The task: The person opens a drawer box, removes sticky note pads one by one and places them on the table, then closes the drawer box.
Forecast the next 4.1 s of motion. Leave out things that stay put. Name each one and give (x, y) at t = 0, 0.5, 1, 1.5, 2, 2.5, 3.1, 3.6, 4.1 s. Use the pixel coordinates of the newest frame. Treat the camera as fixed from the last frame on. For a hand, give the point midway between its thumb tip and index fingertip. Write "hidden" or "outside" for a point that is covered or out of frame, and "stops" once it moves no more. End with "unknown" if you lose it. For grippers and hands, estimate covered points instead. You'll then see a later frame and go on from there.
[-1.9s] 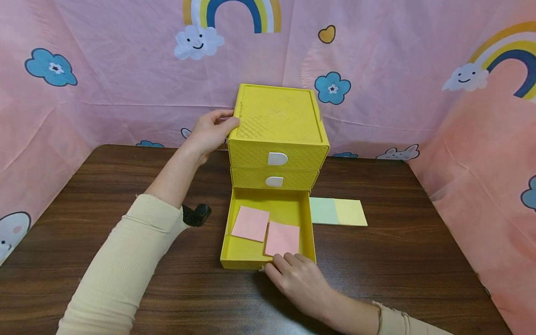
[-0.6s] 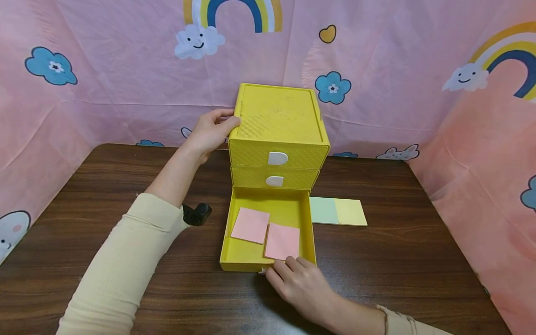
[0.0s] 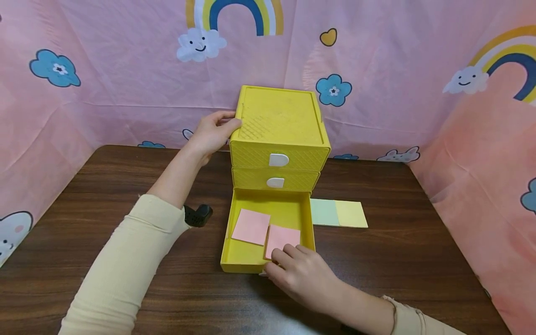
right hand: (261, 269) (259, 264) (255, 250) (252, 237) (252, 228) (251, 224) (248, 225) (247, 228) (247, 230)

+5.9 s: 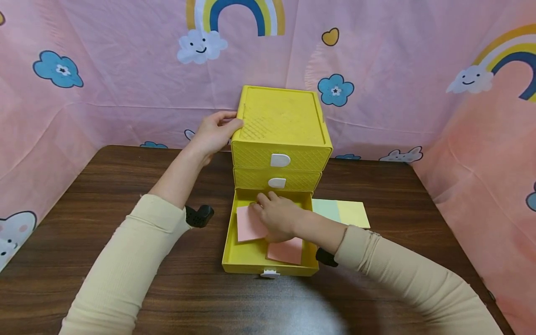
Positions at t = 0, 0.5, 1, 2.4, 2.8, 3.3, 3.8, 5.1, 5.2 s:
pink sticky note pad: (254, 222) (260, 221) (273, 220) (320, 210) (333, 209) (341, 213) (353, 211) (376, 213) (377, 213)
right hand: (250, 220) (258, 220) (270, 220) (315, 210) (328, 209) (336, 212) (348, 209) (371, 212) (372, 213)

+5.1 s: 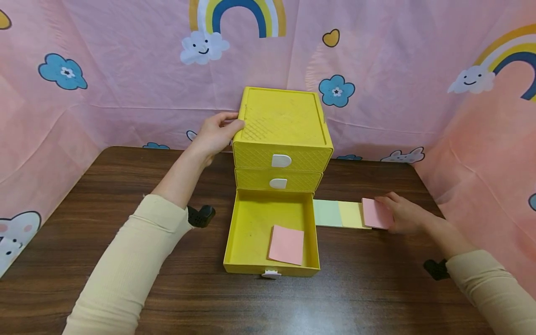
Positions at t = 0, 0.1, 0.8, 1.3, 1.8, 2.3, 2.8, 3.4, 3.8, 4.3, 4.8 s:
right hand: (372, 213) (373, 214) (379, 216) (376, 217) (375, 217) (375, 217) (374, 217) (372, 213) (368, 210) (354, 206) (338, 208)

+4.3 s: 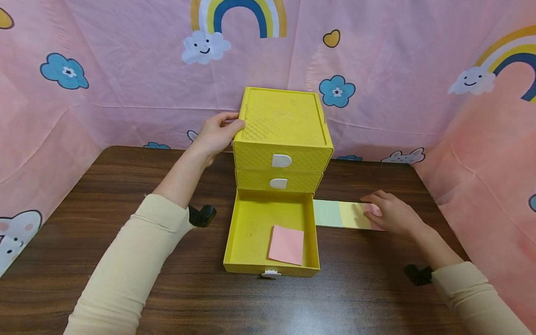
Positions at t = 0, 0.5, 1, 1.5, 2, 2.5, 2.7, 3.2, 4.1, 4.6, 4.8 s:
right hand: (354, 207) (338, 208) (321, 212) (305, 219) (291, 222) (279, 232) (273, 235) (267, 240) (265, 244) stops

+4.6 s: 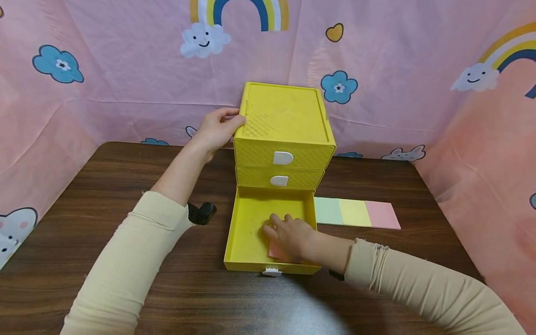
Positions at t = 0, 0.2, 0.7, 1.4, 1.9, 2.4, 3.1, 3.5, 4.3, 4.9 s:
pink sticky note pad: (286, 242) (286, 242) (287, 241) (288, 234) (289, 228) (293, 225) (309, 222) (318, 220) (334, 214) (347, 211)
right hand: (262, 241) (261, 241) (262, 243) (270, 235) (271, 232) (276, 228) (291, 225) (300, 222) (316, 215) (328, 208)

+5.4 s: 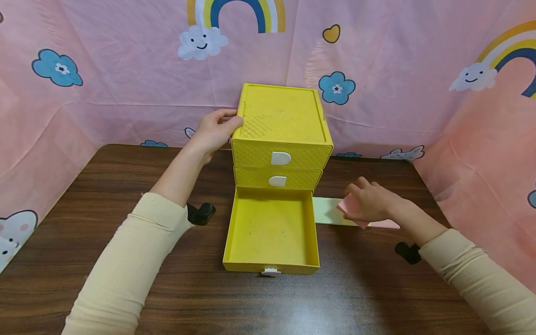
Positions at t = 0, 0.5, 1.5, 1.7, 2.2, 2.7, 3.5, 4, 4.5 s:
pink sticky note pad: (355, 208) (366, 206) (387, 207) (391, 207) (400, 209) (406, 213) (411, 214) stops
right hand: (337, 205) (347, 203) (368, 201) (371, 201) (379, 200) (386, 202) (395, 204) stops

